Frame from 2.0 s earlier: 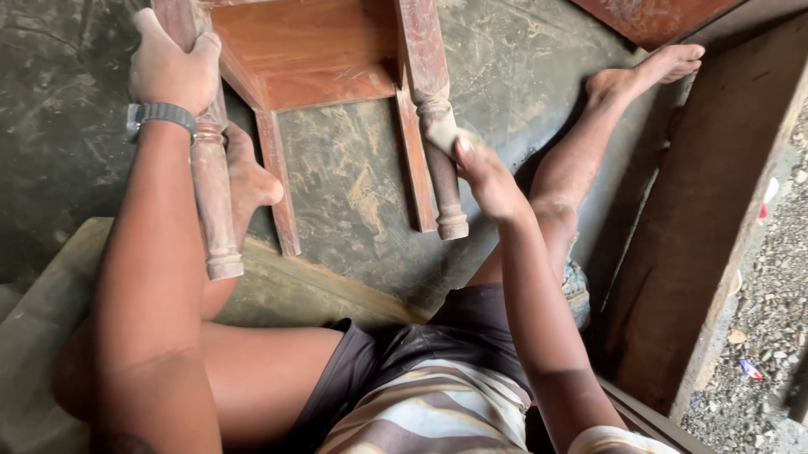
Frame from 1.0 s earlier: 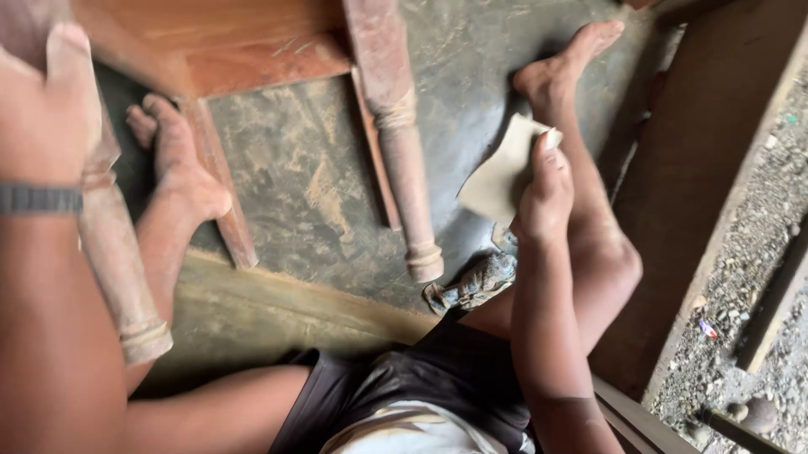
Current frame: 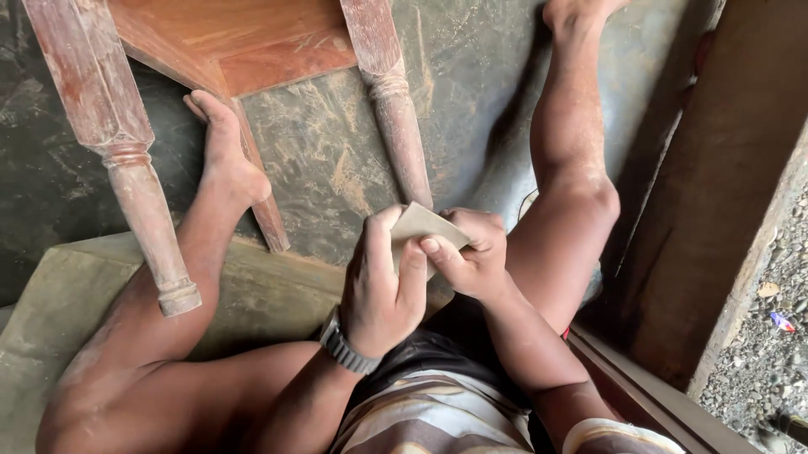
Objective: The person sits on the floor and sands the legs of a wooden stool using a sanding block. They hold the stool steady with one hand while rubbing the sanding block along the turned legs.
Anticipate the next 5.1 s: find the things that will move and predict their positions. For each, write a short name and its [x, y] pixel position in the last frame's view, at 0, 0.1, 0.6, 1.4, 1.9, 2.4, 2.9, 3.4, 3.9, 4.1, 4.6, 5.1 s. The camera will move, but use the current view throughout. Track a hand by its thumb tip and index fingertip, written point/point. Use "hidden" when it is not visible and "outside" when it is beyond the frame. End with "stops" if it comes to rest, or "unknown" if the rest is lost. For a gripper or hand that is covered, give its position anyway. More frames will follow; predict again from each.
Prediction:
wooden stool with turned legs: [259, 23] [259, 23] [259, 23] [258, 9] [254, 14] [249, 6] [246, 16] [255, 14] [243, 16] [251, 26] [236, 21] [234, 23]
folded piece of sandpaper: [424, 232] [425, 229] [413, 246] [394, 116] [408, 114] [400, 124] [396, 115] [406, 110] [417, 101] [422, 97] [425, 106] [355, 123]
left hand: [414, 237]/[409, 209] [410, 235]/[401, 198] [418, 295]/[440, 222] [396, 137]/[390, 98] [394, 119]/[412, 89] [405, 141]/[403, 98] [395, 130]/[400, 94] [399, 117]/[395, 104] [427, 103]/[391, 116] [399, 95]/[397, 109] [408, 93]/[403, 102] [350, 129]/[352, 118]
right hand: [427, 237]/[444, 251] [441, 236]/[446, 241] [439, 235]/[455, 233] [395, 177]/[379, 171] [396, 171]/[390, 168] [425, 175]/[410, 170] [427, 177]/[412, 172] [428, 178]/[417, 188] [423, 180]/[412, 178] [423, 179]/[412, 179] [420, 181]/[411, 181] [426, 179]/[411, 175]

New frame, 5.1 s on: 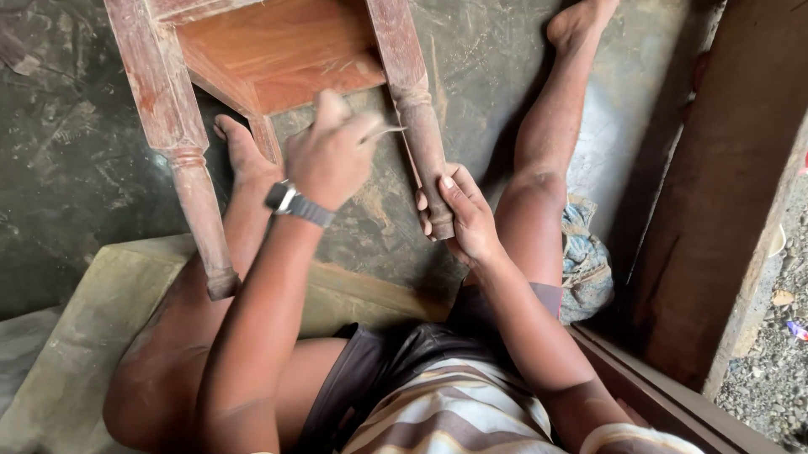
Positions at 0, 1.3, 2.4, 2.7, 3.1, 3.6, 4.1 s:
wooden stool with turned legs: [290, 44] [257, 47] [270, 77] [272, 85] [274, 85] [287, 77] [288, 48]
folded piece of sandpaper: [383, 130] [353, 150] [395, 142] [401, 134] [388, 136] [407, 128] [429, 118]
left hand: [378, 135]/[380, 126] [360, 151]/[354, 143] [404, 139]/[419, 133] [412, 136]/[422, 122] [391, 135]/[414, 128] [445, 199]/[413, 158] [482, 145]/[403, 100]
right hand: [446, 179]/[431, 176] [425, 108]/[426, 110] [424, 107]/[421, 93] [424, 105]/[423, 90] [425, 106]/[422, 91] [431, 107]/[419, 98] [451, 116]/[443, 92]

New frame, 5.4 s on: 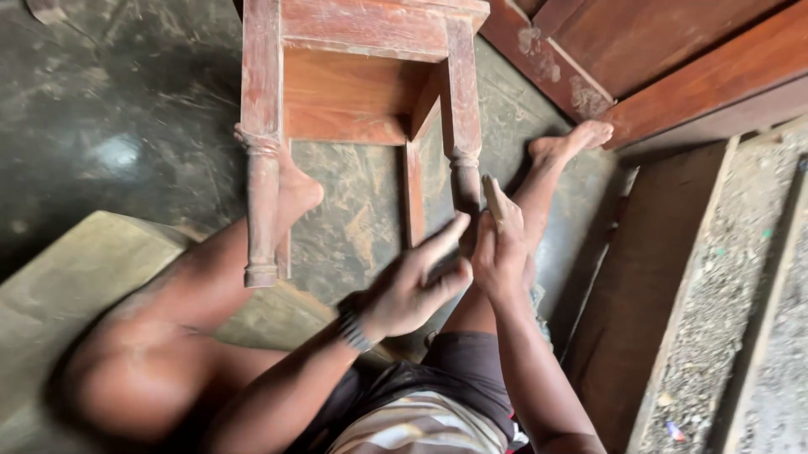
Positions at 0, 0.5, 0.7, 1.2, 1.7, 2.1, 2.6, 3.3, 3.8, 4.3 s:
wooden stool with turned legs: [356, 86] [349, 97] [339, 97] [341, 105] [357, 99] [352, 100] [355, 94] [350, 91] [346, 93] [354, 94]
folded piece of sandpaper: [494, 202] [441, 71] [445, 146] [445, 107] [469, 90] [487, 220] [489, 217] [470, 170] [474, 185] [480, 221]
left hand: [473, 269]/[470, 216] [301, 221]/[240, 179] [296, 216]/[244, 180] [290, 216]/[255, 185] [295, 214]/[261, 190] [291, 213]/[258, 188] [293, 212]/[263, 190] stops
right hand: [488, 216]/[494, 181] [436, 82]/[449, 44] [435, 148]/[455, 107] [441, 111]/[450, 74] [457, 98]/[459, 68] [483, 205]/[479, 194] [473, 204]/[473, 203] [458, 175]/[448, 161] [464, 172]/[446, 176] [467, 175]/[456, 191]

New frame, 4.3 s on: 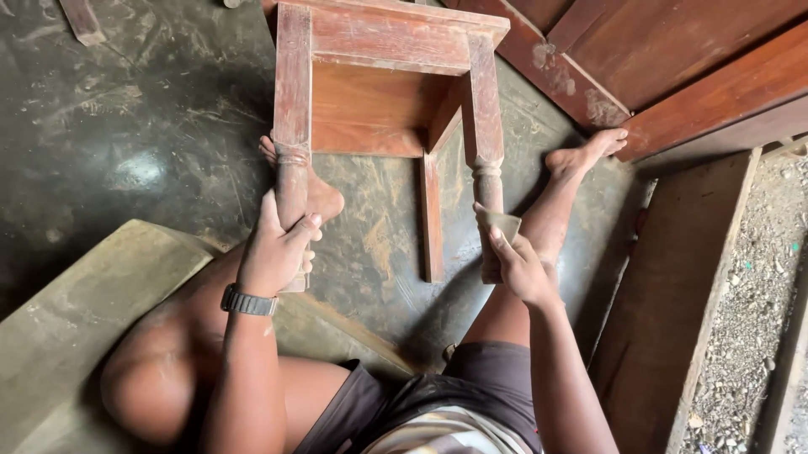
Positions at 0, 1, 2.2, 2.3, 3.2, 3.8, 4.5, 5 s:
wooden stool with turned legs: [376, 101] [370, 82] [373, 94] [376, 95] [410, 101] stops
folded piece of sandpaper: [499, 227] [508, 178] [502, 236] [516, 242] [584, 244] [372, 205] [401, 279] [418, 216]
left hand: [320, 214]/[286, 190] [312, 208]/[284, 186] [316, 213]/[290, 191] [318, 214]/[291, 193] [376, 228]/[342, 208] [320, 224]/[319, 201] [341, 226]/[332, 175] [422, 239]/[382, 238]
right hand: [486, 181]/[475, 197] [500, 181]/[472, 176] [496, 226]/[479, 227] [515, 236]/[494, 234] [566, 257]/[563, 227] [373, 226]/[364, 186] [416, 262]/[398, 270] [436, 201]/[414, 206]

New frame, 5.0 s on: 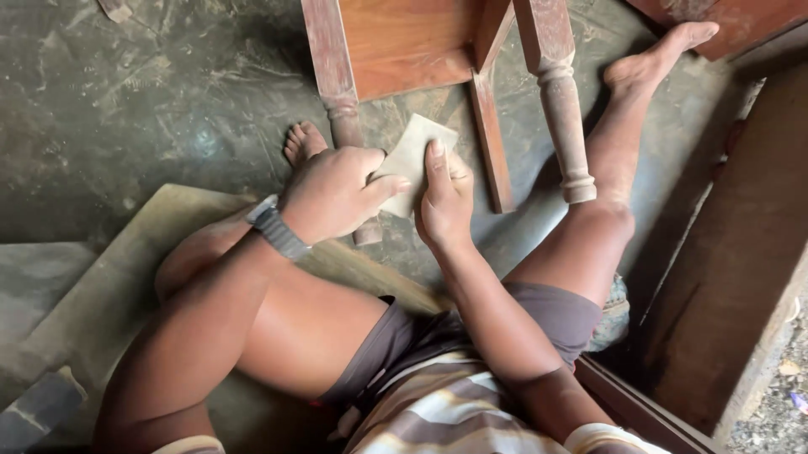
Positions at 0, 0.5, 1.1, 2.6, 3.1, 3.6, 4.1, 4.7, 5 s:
wooden stool with turned legs: [414, 25] [414, 25] [414, 25] [410, 30] [420, 60] stops
folded piece of sandpaper: [412, 161] [372, 171] [402, 203] [357, 112] [383, 157] [400, 152] [393, 151] [411, 149] [413, 155]
left hand: [410, 186]/[372, 189] [333, 154]/[335, 154] [375, 207]/[383, 197] [343, 123]/[332, 126] [362, 158]/[366, 157] [374, 153]/[377, 156] [367, 159]/[371, 159] [384, 149]/[373, 164] [402, 148]/[387, 161]
right hand: [435, 143]/[413, 151] [395, 187]/[405, 193] [412, 214]/[408, 196] [350, 218]/[351, 204] [374, 254]/[375, 239] [376, 253]/[371, 236] [376, 254]/[370, 237] [376, 251]/[373, 244] [378, 256]/[368, 226]

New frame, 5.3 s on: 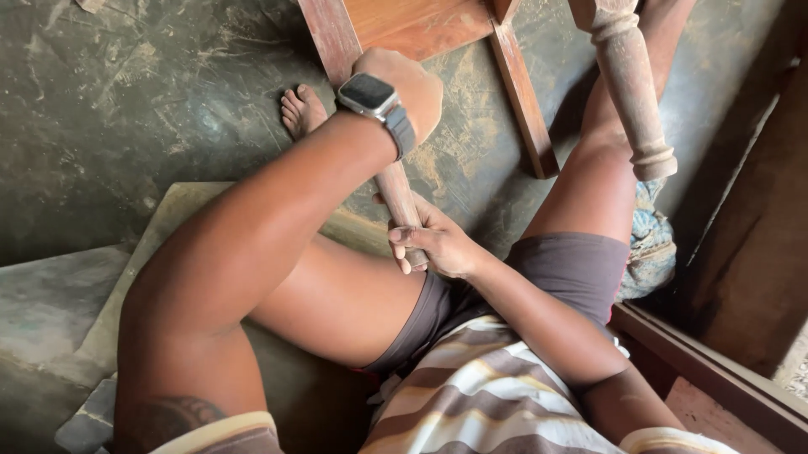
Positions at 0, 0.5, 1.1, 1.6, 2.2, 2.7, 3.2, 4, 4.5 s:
wooden stool with turned legs: [419, 10] outside [417, 11] outside [399, 2] [403, 4] [404, 4] outside outside
folded piece of sandpaper: [414, 116] [411, 112] [408, 108] [374, 120] [386, 122] [397, 113] [384, 120] [382, 120] [351, 137]
left hand: [418, 86]/[407, 104] [413, 91]/[413, 100] [377, 116]/[379, 120] [359, 116]/[353, 135] [365, 118]/[361, 135] [377, 116]/[375, 129] [357, 126]/[355, 135] [356, 122]/[349, 141] [329, 155]/[337, 134]
right hand: [390, 237]/[377, 203] [390, 236]/[377, 206] [388, 237]/[379, 205] [390, 236]/[373, 202] [391, 237]/[371, 207] [389, 237]/[373, 212] [389, 239]/[369, 207] [391, 238]/[368, 205] [382, 227]/[372, 186]

